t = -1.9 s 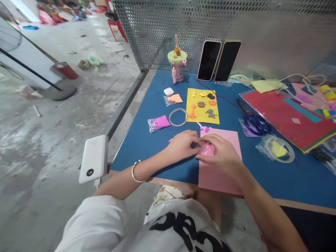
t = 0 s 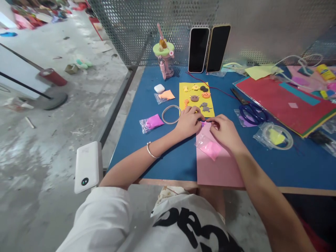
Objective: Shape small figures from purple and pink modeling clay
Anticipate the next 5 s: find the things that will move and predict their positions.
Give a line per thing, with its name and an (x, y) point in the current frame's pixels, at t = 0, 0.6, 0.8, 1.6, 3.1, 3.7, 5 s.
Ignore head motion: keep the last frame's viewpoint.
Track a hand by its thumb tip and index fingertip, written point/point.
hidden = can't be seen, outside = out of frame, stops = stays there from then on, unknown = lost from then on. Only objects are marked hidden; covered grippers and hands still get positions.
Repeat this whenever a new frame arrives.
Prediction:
clear bag of pink clay: (209, 147) (209, 147) (209, 147) (209, 147) (209, 147) (206, 140) (203, 139)
left hand: (199, 122)/(204, 120) (200, 121)/(204, 122) (200, 121)/(204, 122) (200, 121)/(204, 123) (198, 118)/(202, 119) (194, 137)/(199, 138) (196, 138)/(196, 140)
right hand: (213, 126)/(206, 122) (214, 126)/(206, 123) (214, 125)/(207, 123) (209, 124)/(206, 123) (213, 123)/(210, 122) (201, 147)/(201, 133) (198, 144)/(195, 132)

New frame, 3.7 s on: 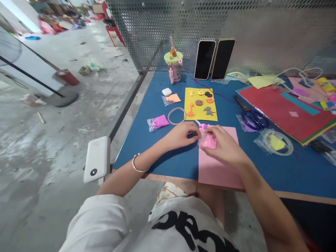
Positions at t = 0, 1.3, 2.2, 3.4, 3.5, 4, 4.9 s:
clear bag of pink clay: (208, 141) (205, 140) (205, 140) (205, 139) (205, 139) (204, 138) (199, 142)
left hand: (197, 137)/(202, 138) (199, 138)/(199, 139) (199, 138)/(199, 139) (197, 136)/(198, 123) (198, 137)/(199, 124) (196, 135)/(194, 130) (195, 125)/(197, 123)
right hand: (204, 147)/(204, 134) (201, 143)/(199, 131) (201, 144)/(198, 131) (201, 142)/(201, 129) (201, 142)/(200, 130) (201, 142)/(200, 130) (202, 138)/(200, 134)

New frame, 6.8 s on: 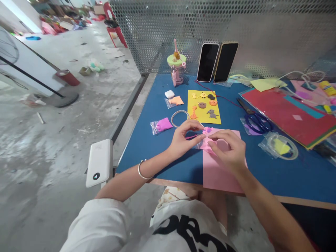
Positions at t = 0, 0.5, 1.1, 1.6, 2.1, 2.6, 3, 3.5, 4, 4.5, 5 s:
left hand: (207, 138)/(204, 130) (208, 141)/(206, 133) (208, 141)/(206, 132) (208, 142)/(207, 132) (207, 139)/(208, 134) (209, 142)/(210, 136) (207, 140)/(211, 134) (203, 137)/(210, 134) (202, 138)/(211, 133) (197, 138)/(200, 137) (203, 146)/(203, 145)
right hand: (209, 141)/(210, 139) (210, 141)/(208, 140) (210, 141)/(208, 139) (211, 141)/(208, 140) (212, 138)/(211, 137) (212, 137)/(211, 136) (213, 136)/(212, 134) (214, 135)/(213, 134) (213, 136)/(211, 135) (211, 136)/(212, 136) (205, 137)/(206, 137)

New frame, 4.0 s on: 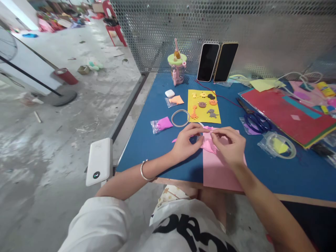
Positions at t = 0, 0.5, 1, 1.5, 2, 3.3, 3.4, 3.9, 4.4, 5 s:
left hand: (203, 137)/(211, 132) (198, 137)/(200, 136) (203, 145)/(203, 144) (203, 144)/(203, 145) (203, 136)/(203, 136) (207, 139)/(212, 129) (207, 139)/(212, 128) (205, 137)/(211, 129) (208, 142)/(215, 131) (200, 142)/(201, 141)
right hand: (213, 135)/(212, 134) (211, 135)/(212, 134) (205, 136)/(206, 136) (205, 136)/(206, 136) (207, 135)/(208, 135) (213, 133)/(212, 130) (213, 133)/(212, 129) (213, 133)/(212, 130) (214, 132)/(214, 130) (210, 133)/(210, 133)

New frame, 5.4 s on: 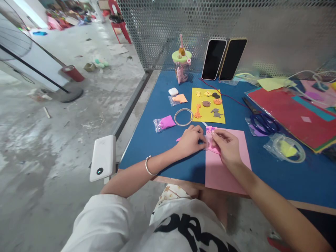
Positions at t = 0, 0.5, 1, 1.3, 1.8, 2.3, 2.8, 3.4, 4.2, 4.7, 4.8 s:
left hand: (206, 145)/(206, 145) (206, 145)/(206, 145) (207, 145)/(206, 145) (207, 139)/(206, 140) (210, 134)/(212, 131) (213, 137)/(211, 134) (215, 140)/(212, 136) (215, 140)/(211, 136) (214, 141)/(212, 134) (213, 138)/(213, 135) (212, 138)/(214, 136)
right hand: (212, 134)/(212, 133) (211, 134)/(212, 134) (211, 135)/(211, 134) (212, 134)/(213, 133) (214, 134)/(215, 133) (214, 137)/(213, 137) (213, 140)/(212, 141) (213, 142)/(212, 140) stops

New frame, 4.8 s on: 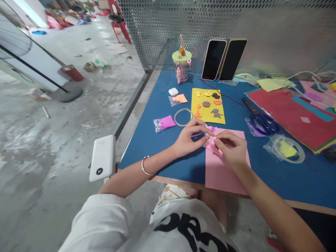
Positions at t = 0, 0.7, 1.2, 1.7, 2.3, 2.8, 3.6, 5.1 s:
small piece of pink clay: (215, 138) (216, 135) (214, 132) (214, 134) (213, 135) (215, 134) (220, 129) (217, 131)
left hand: (212, 138)/(214, 136) (205, 134)/(210, 133) (208, 146)/(208, 144) (209, 150)/(209, 148) (209, 145)/(209, 146) (205, 130)/(205, 129) (209, 139)/(215, 130) (208, 141)/(217, 132)
right hand: (214, 140)/(214, 140) (215, 138)/(216, 137) (213, 134)/(214, 133) (211, 136)/(213, 135) (212, 138)/(214, 137) (214, 135)/(215, 134) (218, 133)/(219, 132) (218, 134)/(218, 132)

